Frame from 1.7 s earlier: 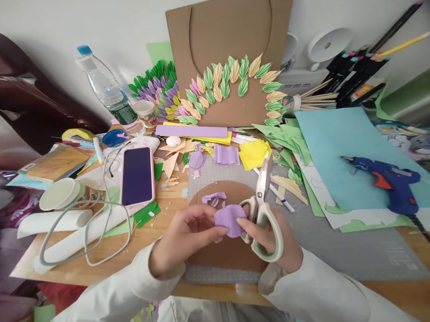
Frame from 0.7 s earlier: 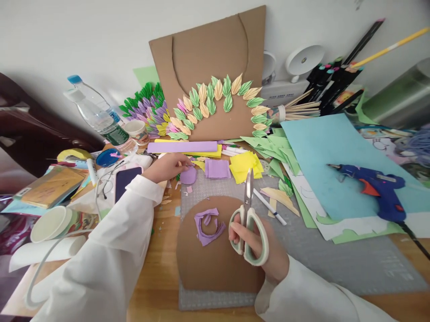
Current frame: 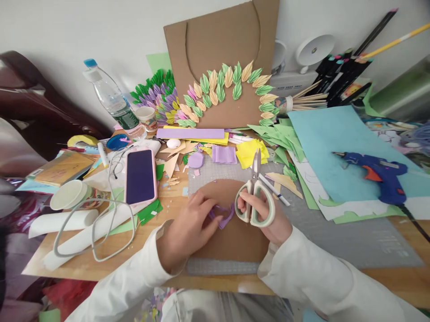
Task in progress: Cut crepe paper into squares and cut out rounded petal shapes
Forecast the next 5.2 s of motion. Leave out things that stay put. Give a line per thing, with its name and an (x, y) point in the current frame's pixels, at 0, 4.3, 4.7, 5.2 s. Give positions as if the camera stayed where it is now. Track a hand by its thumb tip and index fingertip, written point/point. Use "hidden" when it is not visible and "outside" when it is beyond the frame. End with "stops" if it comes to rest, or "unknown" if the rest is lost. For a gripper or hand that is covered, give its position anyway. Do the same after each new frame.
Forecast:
scissors with pale green handles: (255, 190) (316, 193) stops
stack of yellow crepe paper squares: (251, 153) (249, 153) (247, 149) (226, 166)
right hand: (240, 191)/(243, 203) (255, 151)/(259, 151) (253, 146)/(254, 145) (238, 170)/(239, 168)

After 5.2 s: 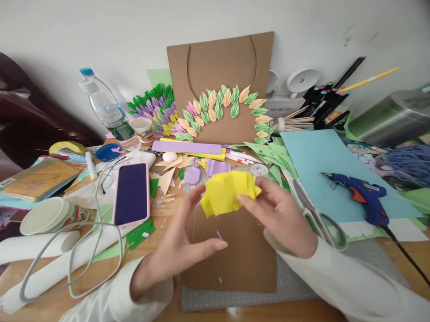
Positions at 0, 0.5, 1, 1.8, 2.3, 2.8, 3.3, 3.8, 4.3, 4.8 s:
stack of yellow crepe paper squares: (229, 192) (215, 239) (219, 248) (240, 244) (232, 218) (236, 219) (228, 214) (226, 221) (226, 236) (216, 220)
left hand: (219, 242)/(204, 190) (220, 243)/(224, 216) (230, 260)/(227, 217) (214, 247)/(221, 243) (214, 250)/(214, 250) (215, 230)/(215, 212) (207, 220)/(207, 216) (214, 229)/(211, 228) (223, 245)/(225, 243) (216, 230)/(213, 211)
right hand: (240, 195)/(241, 192) (227, 235)/(222, 231) (218, 247)/(212, 243) (227, 256)/(221, 237) (236, 218)/(226, 212) (233, 220)/(226, 218) (234, 216)/(233, 216) (233, 219)/(232, 223) (226, 228)/(236, 234) (225, 224)/(224, 220)

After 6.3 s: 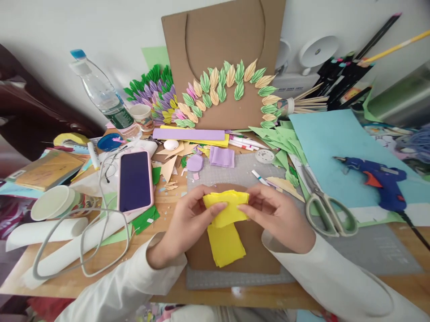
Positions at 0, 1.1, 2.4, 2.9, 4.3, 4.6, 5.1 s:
stack of yellow crepe paper squares: (227, 207) (249, 148) stops
stack of yellow crepe paper squares: (226, 244) (226, 244) (223, 231) (217, 220) (226, 228) stops
left hand: (225, 202)/(220, 202) (225, 262)/(224, 231) (232, 228)/(235, 236) (222, 212)/(232, 218) (230, 226)/(238, 238) (230, 227)/(240, 239) (229, 225)/(235, 240)
right hand: (239, 205)/(245, 202) (235, 241)/(228, 237) (229, 214)/(228, 218) (254, 207)/(257, 214) (229, 217)/(228, 212) (229, 219)/(229, 214) (229, 218)/(230, 220)

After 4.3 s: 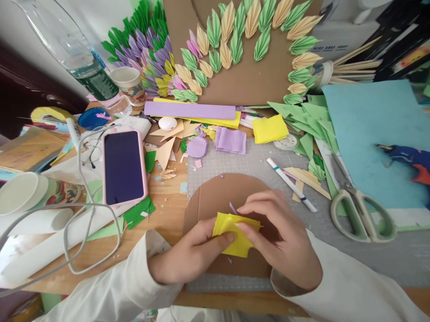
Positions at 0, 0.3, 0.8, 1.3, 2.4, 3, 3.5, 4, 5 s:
stack of yellow crepe paper squares: (236, 234) (237, 235) (237, 236) (229, 223) (236, 231) (226, 228) (212, 223) (223, 236) (234, 233)
left hand: (243, 234)/(252, 247) (242, 234)/(253, 247) (241, 231)/(247, 248) (229, 210)/(247, 218) (233, 242)/(241, 229) (239, 239)/(233, 219) (223, 220)/(240, 209) (233, 213)/(249, 212) (245, 241)/(246, 252)
right hand: (240, 219)/(240, 214) (241, 222)/(241, 217) (240, 220)/(242, 224) (271, 306)/(279, 321) (261, 210)/(259, 213) (272, 209)/(265, 214) (284, 227)/(282, 230) (235, 237)/(236, 249) (247, 220)/(248, 228)

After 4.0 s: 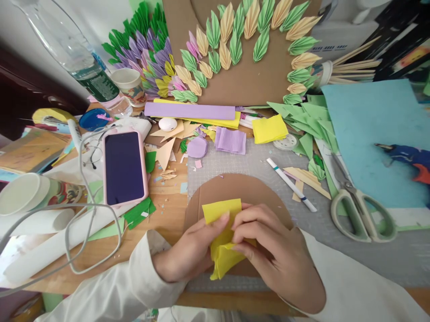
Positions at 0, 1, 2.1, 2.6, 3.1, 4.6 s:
stack of yellow crepe paper squares: (223, 235) (233, 233) (234, 228) (235, 230) stops
left hand: (232, 213)/(249, 212) (245, 240)/(246, 251) (239, 237)/(243, 250) (243, 239)/(246, 248) (243, 239)/(243, 250) (244, 241)/(245, 251)
right hand: (235, 237)/(236, 248) (246, 220)/(248, 228) (245, 220)/(246, 221) (245, 218)/(246, 224) (244, 223)/(245, 228) (251, 227)/(252, 237)

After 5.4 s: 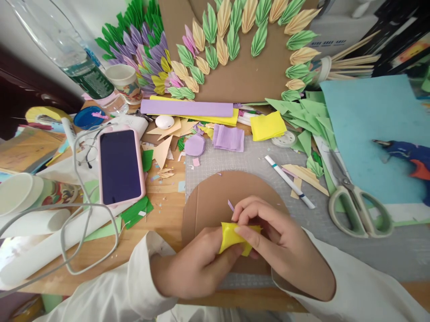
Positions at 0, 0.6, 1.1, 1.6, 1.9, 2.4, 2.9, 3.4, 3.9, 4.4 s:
scissors with pale green handles: (352, 195) (352, 195) (352, 195) (352, 195) (352, 195) (350, 198) (341, 193) (314, 286) (264, 284) (266, 286)
stack of yellow crepe paper squares: (236, 238) (233, 240) (234, 232) (231, 243) (232, 245) (212, 262) (203, 299) (213, 276) (221, 287) (223, 290)
left hand: (245, 247)/(243, 265) (243, 242)/(233, 264) (233, 223)/(233, 241) (233, 227)/(233, 244) (236, 230)/(231, 245) (210, 242)/(209, 263) (205, 278)/(196, 295) (208, 258)/(208, 271) (217, 263)/(219, 276) (219, 264)/(222, 280)
right hand: (239, 225)/(240, 233) (244, 231)/(244, 238) (243, 224)/(256, 235) (238, 232)/(252, 241) (241, 228)/(255, 243) (345, 209)/(339, 201) (344, 202)/(354, 204) (293, 315)/(291, 264) outside/(272, 309) outside/(273, 305)

